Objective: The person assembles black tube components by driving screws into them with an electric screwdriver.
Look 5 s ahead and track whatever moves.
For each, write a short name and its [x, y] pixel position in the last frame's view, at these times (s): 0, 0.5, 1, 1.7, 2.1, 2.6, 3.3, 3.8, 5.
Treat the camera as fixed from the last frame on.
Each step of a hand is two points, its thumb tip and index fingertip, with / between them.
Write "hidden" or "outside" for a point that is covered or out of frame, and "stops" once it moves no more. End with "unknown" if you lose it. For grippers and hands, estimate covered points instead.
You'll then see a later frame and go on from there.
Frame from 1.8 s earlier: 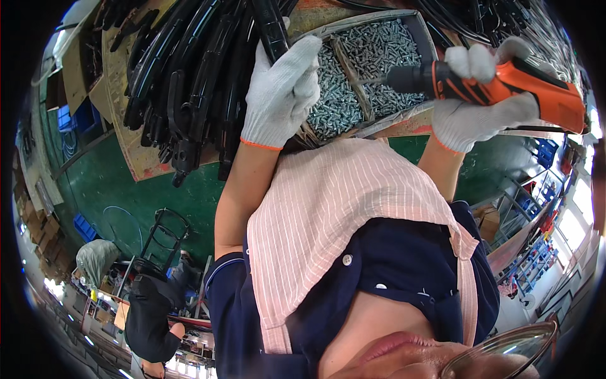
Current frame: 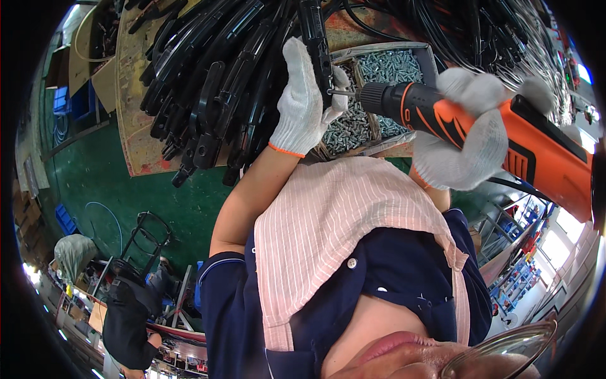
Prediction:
orange and black electric screwdriver: [492, 133] [490, 123] [505, 108] [496, 109] [498, 110] [498, 105] [497, 107] [477, 78] [498, 93]
black tube handle with cable: [316, 47] [314, 47] [302, 32] [308, 35] [312, 34] [308, 31] [308, 33] [314, 36] [321, 34]
left hand: [282, 43]/[330, 57] [277, 42]/[331, 54] [341, 67]/[318, 49] [353, 77]/[310, 46] [355, 77]/[311, 43] [351, 79]/[305, 45] [351, 77]/[315, 47] [353, 81]/[311, 44] [359, 80]/[322, 51]
right hand: [428, 95]/[445, 59] [461, 98]/[519, 81] [508, 87]/[531, 79] [506, 91]/[522, 81] [519, 97]/[527, 92] [508, 88]/[519, 87] [518, 93]/[527, 90] [514, 67]/[515, 61] [487, 64]/[535, 30]

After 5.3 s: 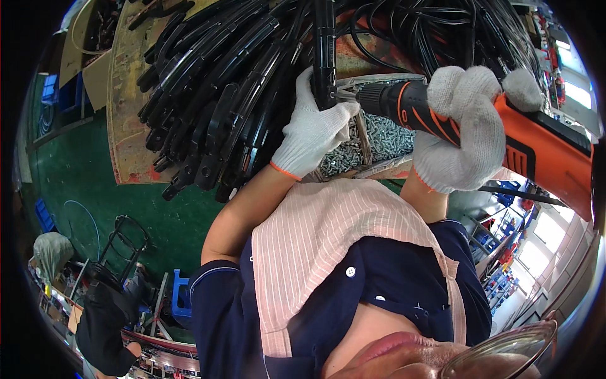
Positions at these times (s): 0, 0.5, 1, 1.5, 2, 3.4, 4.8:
orange and black electric screwdriver: [488, 128] [502, 131] [403, 97] [401, 102] [401, 102] [401, 102] [473, 140]
black tube handle with cable: [325, 59] [327, 56] [237, 68] hidden hidden hidden hidden
black tube handle with cable: hidden hidden outside outside outside [380, 63] [308, 61]
left hand: [356, 107]/[323, 74] [359, 111]/[321, 73] [211, 120]/[192, 68] [141, 21]/[147, 2] [143, 4]/outside [395, 48]/outside [306, 64]/[335, 66]
right hand: [478, 101]/[528, 88] [512, 125]/[539, 98] [398, 99]/[435, 66] outside outside outside [490, 131]/[481, 110]

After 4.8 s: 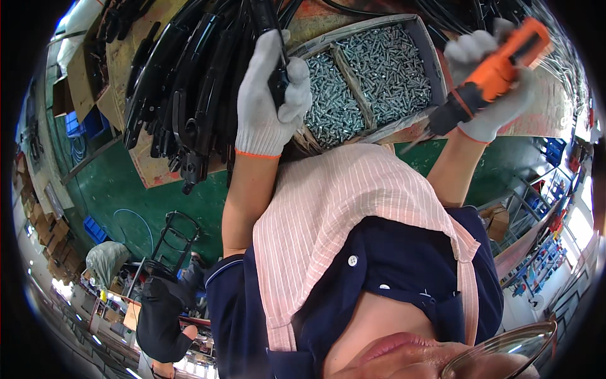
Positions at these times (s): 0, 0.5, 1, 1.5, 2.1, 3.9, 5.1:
orange and black electric screwdriver: [488, 81] [467, 71] [462, 76] [471, 73] [440, 43] [485, 75] [455, 29]
black tube handle with cable: [270, 38] [274, 39] [276, 41] [274, 34] [284, 47] [276, 31] [287, 23]
left hand: [264, 42]/[295, 33] [319, 50]/[301, 38] [323, 52]/[298, 37] [299, 40]/[300, 42] [228, 54]/[296, 38] [321, 57]/[292, 38] [329, 60]/[296, 40]
right hand: [503, 65]/[486, 41] [467, 47]/[467, 37] [460, 66]/[454, 52] [493, 55]/[491, 51] [468, 17]/[465, 5] [470, 46]/[499, 35] [472, 5]/outside

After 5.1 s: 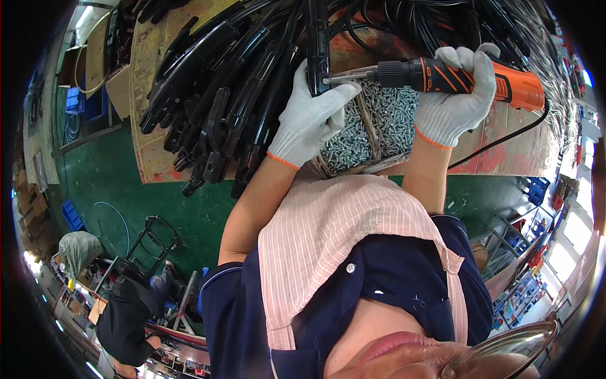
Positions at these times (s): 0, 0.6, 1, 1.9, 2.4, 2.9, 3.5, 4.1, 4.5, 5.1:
orange and black electric screwdriver: [464, 80] [469, 83] [463, 60] [495, 68] [407, 94] stops
black tube handle with cable: [318, 49] [321, 50] [321, 46] [316, 44] [223, 54] hidden hidden hidden hidden hidden
left hand: [354, 91]/[322, 66] [356, 91]/[323, 65] [358, 90]/[329, 68] [354, 87]/[326, 65] [211, 99]/[194, 60] [176, 22]/[181, 8] outside unknown
right hand: [482, 61]/[492, 56] [448, 60]/[490, 9] [417, 33]/outside [456, 49]/[481, 14] [396, 93]/[429, 47] outside outside outside outside outside

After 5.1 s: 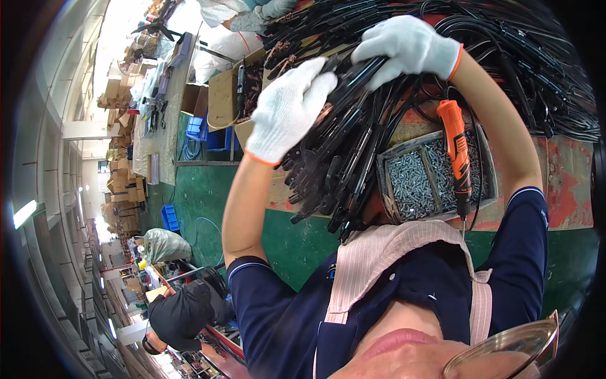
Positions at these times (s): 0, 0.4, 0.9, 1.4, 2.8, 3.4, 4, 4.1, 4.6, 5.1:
orange and black electric screwdriver: [456, 153] [456, 153] [456, 153] [456, 153] [501, 168] [499, 155] [480, 149] [477, 152] [460, 190] [458, 177]
black tube handle with cable: [355, 78] [369, 110] [421, 143] [397, 143] [380, 140] [383, 139] [384, 147] [385, 146] [390, 145] [388, 142]
left hand: [331, 82]/[323, 65] [332, 87]/[381, 114] [411, 129]/[412, 107] [417, 159]/[399, 134] [392, 151]/[398, 146] [400, 148]/[401, 148] [355, 143]/[398, 141] [355, 143]/[398, 140] [364, 141]/[403, 140] [359, 141]/[398, 138]
right hand: [375, 88]/[359, 59] [418, 66]/[409, 58] [428, 53]/[426, 60] [403, 111]/[417, 73] [500, 151]/[514, 127] [504, 135]/[514, 117] [498, 127]/[501, 109] [494, 131]/[500, 112] [445, 177]/[473, 136] [428, 182]/[447, 125]

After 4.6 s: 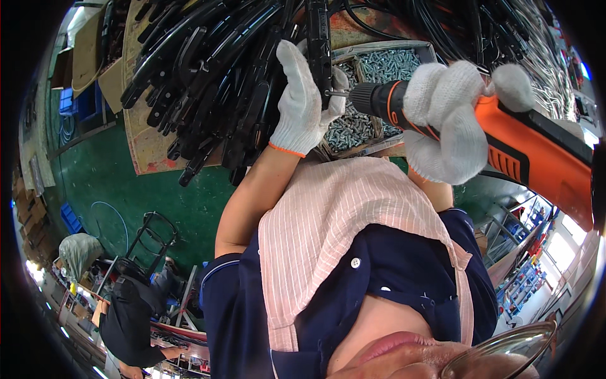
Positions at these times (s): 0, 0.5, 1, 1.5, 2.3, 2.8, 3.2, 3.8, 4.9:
orange and black electric screwdriver: [483, 128] [482, 109] [498, 89] [483, 80] [500, 90] [490, 97] [484, 114] [509, 104] [406, 79]
black tube handle with cable: [320, 49] [316, 44] [304, 36] [305, 33] [321, 37] [321, 36] [333, 38] [329, 29] hidden
left hand: [275, 45]/[327, 47] [267, 46]/[319, 45] [341, 76]/[317, 53] [342, 75]/[317, 57] [354, 78]/[313, 48] [353, 80]/[315, 50] [358, 86]/[325, 52] [362, 86]/[321, 52] [166, 28]/[176, 14]
right hand: [442, 102]/[508, 64] [403, 103]/[491, 35] [494, 66]/[516, 61] [473, 58]/[497, 52] [524, 75]/[540, 66] [487, 68]/[522, 46] [454, 76]/[539, 68] [525, 93]/[550, 70] outside

